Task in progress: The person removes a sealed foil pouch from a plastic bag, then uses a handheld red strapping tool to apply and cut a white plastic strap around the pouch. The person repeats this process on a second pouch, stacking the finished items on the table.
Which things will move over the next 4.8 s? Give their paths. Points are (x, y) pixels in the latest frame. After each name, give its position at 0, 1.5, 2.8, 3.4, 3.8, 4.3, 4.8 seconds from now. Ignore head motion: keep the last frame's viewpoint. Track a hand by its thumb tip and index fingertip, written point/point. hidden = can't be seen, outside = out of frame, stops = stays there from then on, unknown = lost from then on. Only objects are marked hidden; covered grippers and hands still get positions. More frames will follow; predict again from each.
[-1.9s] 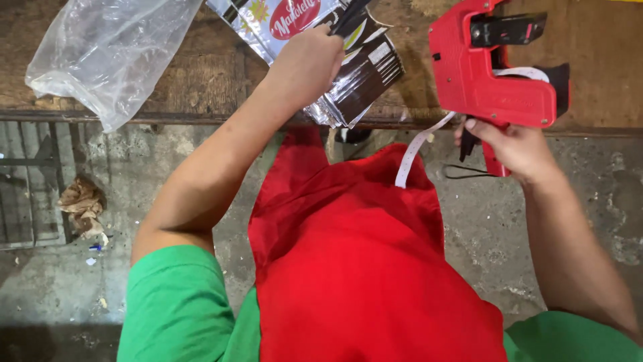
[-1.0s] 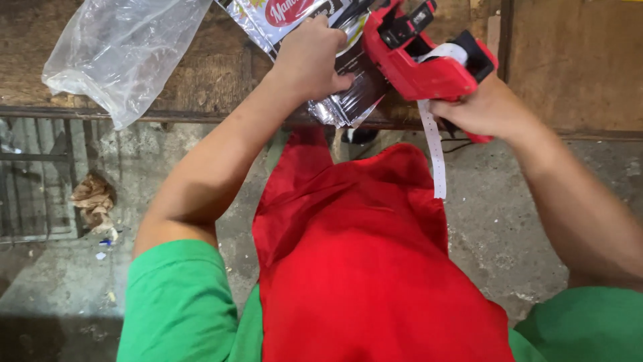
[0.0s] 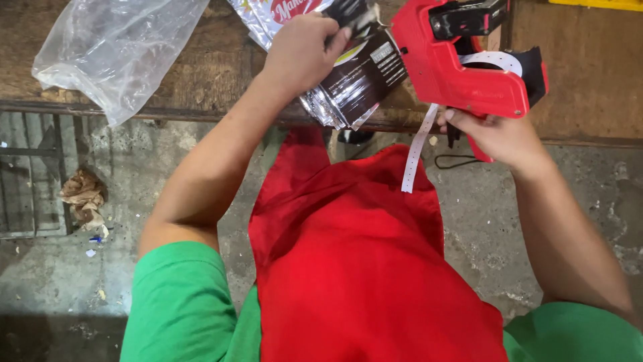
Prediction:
red price label gun: (457, 65) (445, 71) (459, 86) (460, 85) (463, 87) (425, 71) (485, 87)
left hand: (349, 30)/(331, 41) (337, 57)/(350, 53) (345, 85)/(335, 49) (344, 51)/(330, 51) (339, 57)/(327, 51) (343, 70)/(337, 55) (346, 67)/(344, 53)
right hand: (450, 113)/(447, 105) (441, 118)/(441, 101) (459, 135)/(458, 117) (452, 131)/(445, 124) (453, 132)/(447, 124) (429, 119)/(432, 93) (471, 133)/(467, 123)

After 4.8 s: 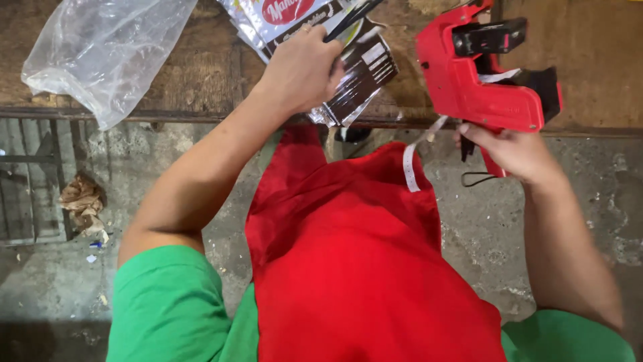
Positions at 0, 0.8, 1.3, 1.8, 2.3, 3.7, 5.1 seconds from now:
red price label gun: (477, 82) (409, 57) (460, 67) (425, 83) (454, 91) (526, 101) (369, 160)
bunch of printed foil pouches: (296, 15) (287, 6) (283, 12) (288, 15) (290, 18) hidden (404, 12)
left hand: (338, 65)/(335, 51) (335, 77)/(331, 47) (314, 44)/(331, 14) (340, 88)/(327, 51) (337, 85)/(328, 49) unknown
right hand: (464, 129)/(461, 118) (420, 105)/(418, 75) (447, 111)/(445, 101) (439, 129)/(436, 105) (442, 139)/(435, 129) (490, 143)/(484, 127) (409, 197)/(425, 202)

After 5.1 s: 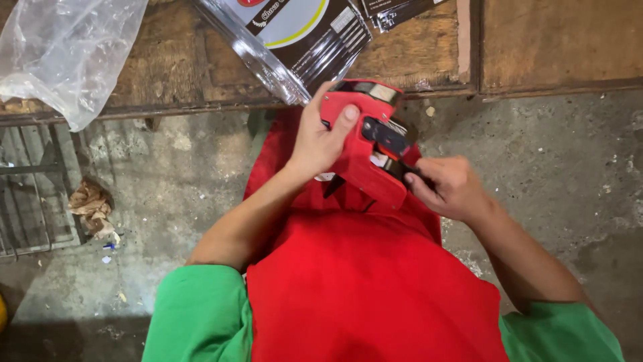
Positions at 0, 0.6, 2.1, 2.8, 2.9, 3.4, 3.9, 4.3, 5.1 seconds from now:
red price label gun: (362, 141) (337, 128) (131, 172) (127, 153) (144, 118) (309, 37) (469, 70) (469, 63) (464, 56)
clear plastic bag: (68, 52) (68, 52) (141, 38) (102, 32) (108, 19) (137, 55) stops
small dark label roll core: hidden (417, 164) outside (164, 16) (163, 35) (159, 100) stops
bunch of printed foil pouches: (291, 25) (291, 25) (291, 25) (291, 25) (291, 25) (291, 25) (291, 25) (291, 25) (309, 3)
left hand: (358, 106)/(356, 87) (314, 95)/(319, 87) (44, 177)/(84, 131) (30, 149)/(70, 101) (34, 117)/(67, 64) (225, 10)/outside (345, 73)/(345, 44) (343, 57)/(337, 32) (349, 57)/(338, 41)
right hand: (407, 176)/(423, 179) (417, 186)/(428, 180) outside outside outside (321, 128)/(300, 106) (474, 132)/(444, 131) (466, 128)/(445, 130) (469, 107)/(464, 90)

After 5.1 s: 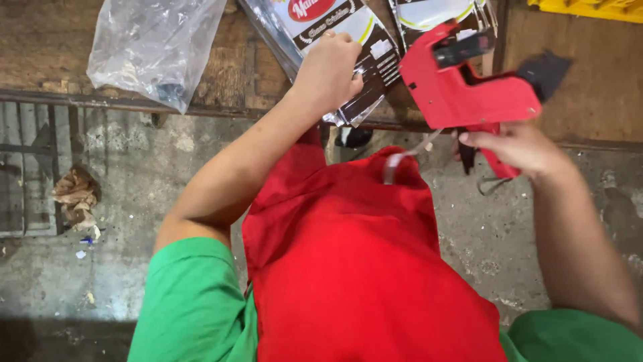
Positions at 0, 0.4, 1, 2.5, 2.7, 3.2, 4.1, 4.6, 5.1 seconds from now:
red price label gun: (462, 90) (459, 74) (427, 72) (436, 88) (466, 89) (426, 77) (463, 91) (459, 88) (456, 89)
bunch of printed foil pouches: (330, 24) (322, 21) (311, 6) (307, 13) (307, 15) (314, 14) (317, 12) stops
left hand: (358, 77)/(349, 62) (341, 42)/(353, 28) (346, 82)/(344, 52) (346, 83)/(342, 59) (346, 88)/(339, 59) (333, 52)/(346, 39) (334, 54)/(352, 35) (352, 63)/(350, 48) (347, 61)/(357, 39)
right hand: (464, 137)/(459, 121) (445, 124)/(445, 111) (422, 119)/(425, 98) (445, 134)/(443, 113) (458, 141)/(456, 131) (427, 128)/(427, 103) (452, 141)/(449, 128) (448, 134)/(443, 125) (447, 137)/(441, 128)

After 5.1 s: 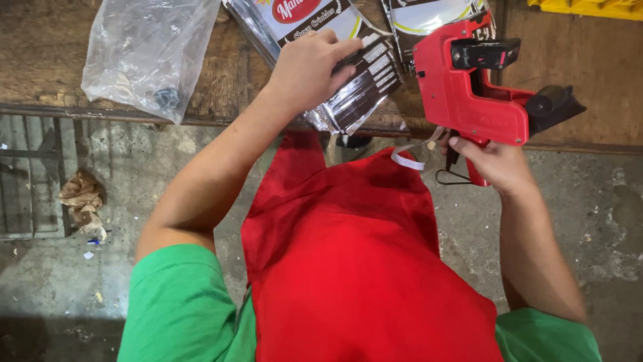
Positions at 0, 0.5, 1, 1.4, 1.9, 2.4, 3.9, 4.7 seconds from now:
red price label gun: (462, 90) (460, 92) (461, 92) (461, 92) (473, 88) (425, 77) (437, 82) (413, 61)
left hand: (350, 64)/(360, 42) (338, 41)/(342, 25) (346, 52)/(353, 21) (349, 82)/(353, 64) (330, 56)/(353, 39) (347, 90)/(345, 59) (341, 85)/(338, 57) (341, 78)/(336, 52)
right hand: (453, 140)/(447, 130) (450, 142)/(444, 133) (450, 142)/(445, 133) (451, 142)/(447, 131) (478, 142)/(451, 133) (427, 127)/(429, 102) (447, 132)/(443, 105) (424, 112)/(428, 79)

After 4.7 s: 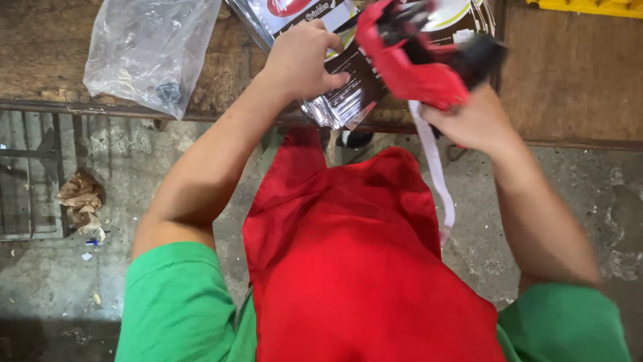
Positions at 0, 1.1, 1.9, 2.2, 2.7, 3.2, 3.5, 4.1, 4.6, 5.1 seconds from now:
red price label gun: (414, 62) (468, 81) (463, 89) (477, 87) (492, 107) (523, 114) (511, 112) (409, 144) (398, 165) (419, 166)
bunch of printed foil pouches: (305, 16) (307, 19) (306, 15) (307, 18) (307, 10) outside outside (429, 45) stops
right hand: (425, 113)/(428, 79) (456, 138)/(449, 123) (434, 136)/(432, 129) (457, 149)/(435, 141) (482, 154)/(457, 146) (500, 156)/(476, 147) (482, 167)/(457, 154) (436, 179)/(451, 156) (405, 180)/(423, 166) (535, 116)/(536, 111)

